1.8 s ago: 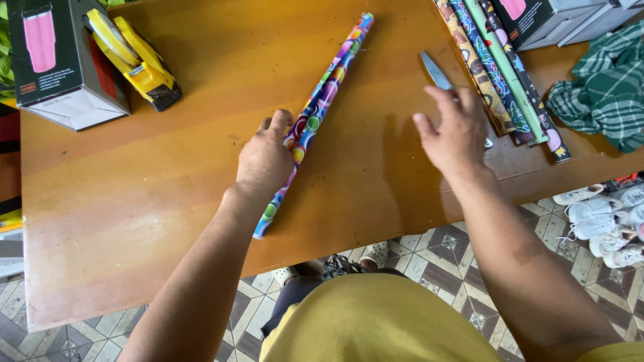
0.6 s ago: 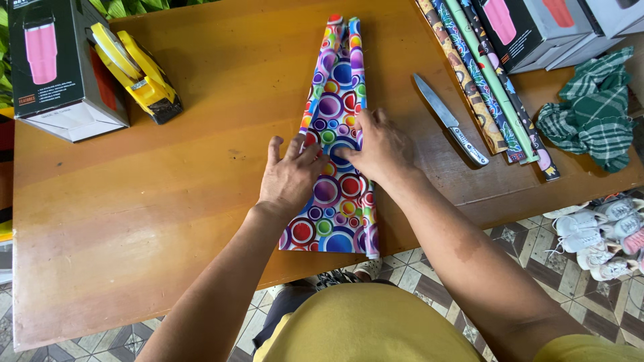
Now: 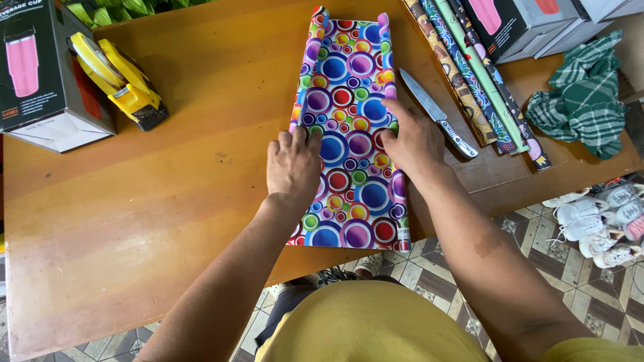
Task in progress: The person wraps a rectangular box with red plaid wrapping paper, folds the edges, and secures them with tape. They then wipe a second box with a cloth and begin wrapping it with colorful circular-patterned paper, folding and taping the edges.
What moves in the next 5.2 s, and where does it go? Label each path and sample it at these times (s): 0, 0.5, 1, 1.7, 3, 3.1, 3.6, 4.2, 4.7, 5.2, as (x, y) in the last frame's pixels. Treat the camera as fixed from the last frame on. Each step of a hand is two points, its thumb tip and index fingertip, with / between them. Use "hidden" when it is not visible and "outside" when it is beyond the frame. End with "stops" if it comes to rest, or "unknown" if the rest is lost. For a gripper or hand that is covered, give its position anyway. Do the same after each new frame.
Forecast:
colorful circle-patterned wrapping paper: (348, 134) (371, 137) (387, 123) (383, 137) (285, 150) (286, 154) (287, 147) (314, 116) (332, 93) (307, 76)
left hand: (313, 161)/(313, 133) (366, 170)/(345, 144) (460, 140)/(435, 134) (391, 125)/(380, 136) (161, 209)/(145, 209) (167, 210)/(134, 191) (369, 167)/(346, 137) (375, 168)/(358, 128) (327, 144)/(327, 114) (319, 136)/(299, 110)
right hand: (386, 131)/(385, 105) (432, 131)/(435, 102) (440, 112)/(441, 96) (425, 127)/(436, 83) (353, 142)/(360, 114) (350, 144)/(357, 114) (373, 141)/(374, 110) (423, 144)/(411, 135) (424, 149)/(410, 148) (326, 176)/(324, 158)

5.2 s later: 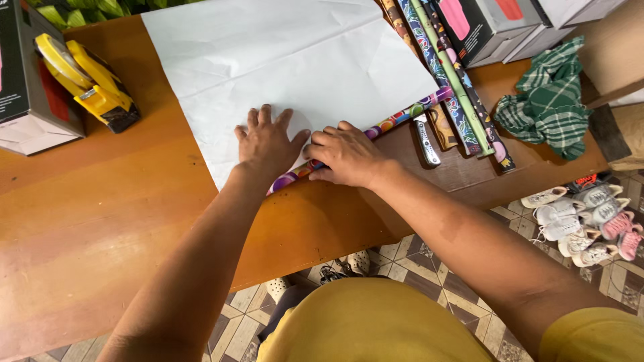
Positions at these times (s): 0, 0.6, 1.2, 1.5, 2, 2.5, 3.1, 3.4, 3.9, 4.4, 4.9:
colorful circle-patterned wrapping paper: (292, 75) (285, 84) (285, 85) (282, 87) (285, 84) (264, 92) (258, 99) (244, 101) (258, 97) stops
black box with pink cup picture: (30, 80) (30, 80) (30, 80) (30, 80) (30, 80) (30, 80) (30, 80) (30, 80) (30, 80) outside (296, 70)
left hand: (305, 135)/(285, 109) (305, 158)/(281, 125) (305, 171)/(287, 132) (306, 173)/(287, 134) (309, 177)/(284, 134) (298, 183)/(271, 142) (294, 181)/(263, 142) (254, 166)/(243, 149) (28, 95)/outside outside (251, 121)/(264, 38)
right hand: (314, 175)/(311, 157) (340, 169)/(338, 158) (338, 197)/(322, 170) (377, 162)/(370, 144) (310, 152)/(306, 118) (335, 135)/(324, 105) (335, 154)/(332, 119) (287, 180)/(268, 152) (270, 192)/(269, 152) (270, 192)/(269, 152) (297, 166)/(305, 142)

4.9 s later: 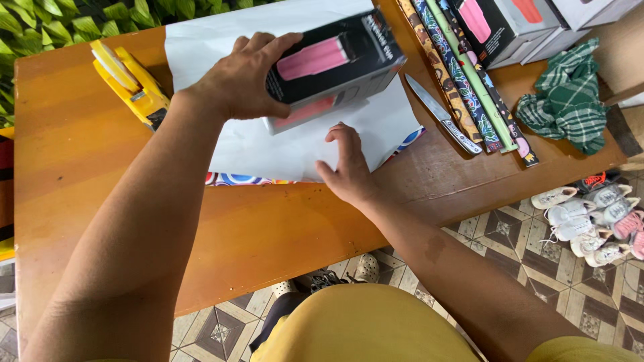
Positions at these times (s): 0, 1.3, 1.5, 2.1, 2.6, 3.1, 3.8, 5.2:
colorful circle-patterned wrapping paper: (292, 141) (278, 57) (281, 58) (287, 74) (284, 74) (297, 114) (300, 111) (306, 118)
black box with pink cup picture: (327, 68) (312, 97) (311, 100) (309, 110) (309, 110) (309, 110) (320, 90) (317, 102)
left hand: (281, 119)/(295, 39) (298, 163)/(302, 132) (293, 153)/(293, 130) (289, 137)/(282, 136) (287, 142)/(276, 133) (276, 120)/(267, 114) (273, 118)/(265, 105) (274, 129)/(257, 119)
right hand: (320, 163)/(329, 140) (360, 140)/(366, 137) (360, 136)/(367, 134) (365, 136)/(370, 129) (374, 135)/(393, 121) (370, 112)/(384, 100) (372, 101)/(383, 88) (371, 111)/(383, 101)

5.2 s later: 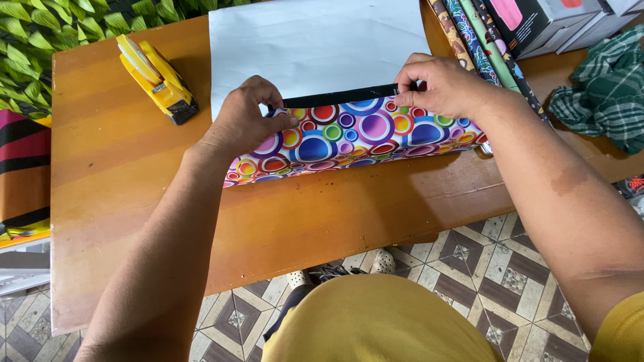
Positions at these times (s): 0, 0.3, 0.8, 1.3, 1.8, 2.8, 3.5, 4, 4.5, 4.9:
colorful circle-patterned wrapping paper: (327, 113) (328, 114) (329, 111) (329, 73) (330, 75) (327, 76) (328, 75) (327, 115) (327, 83) (329, 80)
black box with pink cup picture: (340, 97) (338, 98) (339, 98) (358, 94) (358, 98) (356, 99) (350, 98) (326, 103) (338, 100) (342, 98)
left hand: (296, 123)/(279, 113) (294, 126)/(267, 112) (262, 120)/(245, 117) (370, 115)/(350, 89) (366, 115)/(352, 93) (362, 113)/(345, 99) (361, 113)/(349, 91) (298, 91)/(288, 67) (380, 151)/(363, 99) (381, 152)/(364, 100)
right hand: (394, 106)/(406, 97) (394, 108)/(406, 98) (394, 111)/(406, 100) (395, 109)/(407, 99) (400, 111)/(410, 85) (400, 112)/(398, 92) (372, 110)/(366, 83) (372, 115)/(365, 91) (389, 97)/(389, 70) (417, 109)/(420, 95)

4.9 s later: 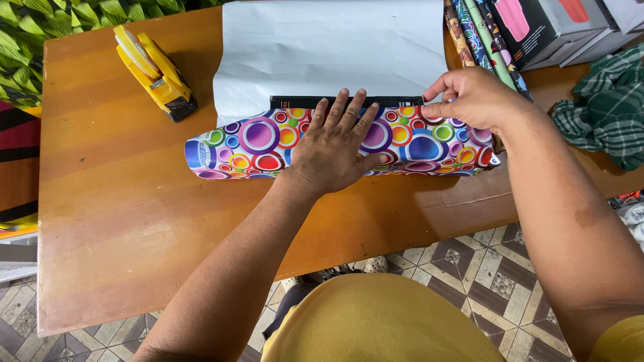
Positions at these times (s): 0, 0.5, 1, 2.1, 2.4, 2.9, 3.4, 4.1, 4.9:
colorful circle-patterned wrapping paper: (337, 82) (335, 90) (330, 82) (336, 83) (334, 82) (331, 75) (332, 116) (336, 127) (336, 127)
black box with pink cup picture: (349, 102) (363, 107) (367, 106) (357, 109) (284, 107) (355, 108) (344, 106) stops
yellow tape dispenser: (156, 74) (156, 74) (156, 74) (156, 74) (156, 74) (156, 74) (156, 74) (158, 77) (135, 187)
left hand: (387, 159)/(372, 105) (382, 138)/(373, 111) (373, 116)/(358, 104) (356, 103)/(340, 112) (355, 99)/(342, 116) (359, 85)/(343, 103) (123, 81)/(83, 69) (186, 101)/(159, 93) (180, 211)/(158, 205)
right hand: (424, 117)/(427, 103) (404, 120)/(403, 105) (406, 115)/(403, 108) (365, 99)/(381, 109) (360, 99)/(378, 105) (361, 97)/(379, 109) (368, 97)/(388, 104) (335, 135)/(339, 116) (211, 225)/(215, 218)

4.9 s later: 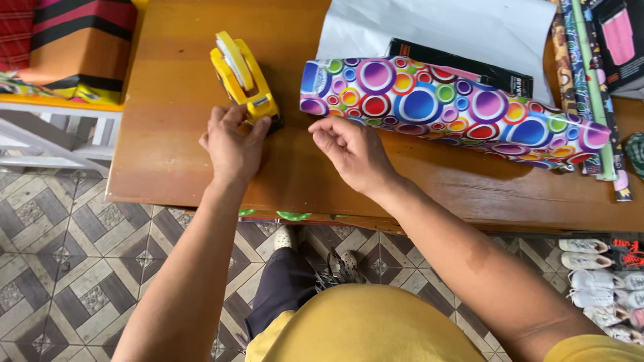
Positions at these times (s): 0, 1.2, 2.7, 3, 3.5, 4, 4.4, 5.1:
colorful circle-patterned wrapping paper: (443, 85) (443, 85) (443, 85) (443, 85) (443, 85) (443, 85) (420, 79) (441, 56)
yellow tape dispenser: (245, 80) (238, 96) (253, 101) stops
piece of clear tape: hidden hidden (358, 145) (443, 147) (537, 156) (548, 108) hidden hidden
left hand: (268, 121)/(249, 108) (261, 144)/(250, 132) (342, 177)/(339, 143) (434, 160)/(431, 157) (526, 155)/(520, 158) (521, 113)/(521, 112) (501, 127)/(510, 102) (477, 118)/(477, 83)
right hand: (312, 135)/(312, 133) (265, 101)/(265, 117) (366, 159)/(349, 153) (452, 161)/(430, 156) (603, 154)/(538, 149) (570, 104)/(574, 106) (584, 116)/(576, 119) (523, 122)/(559, 89)

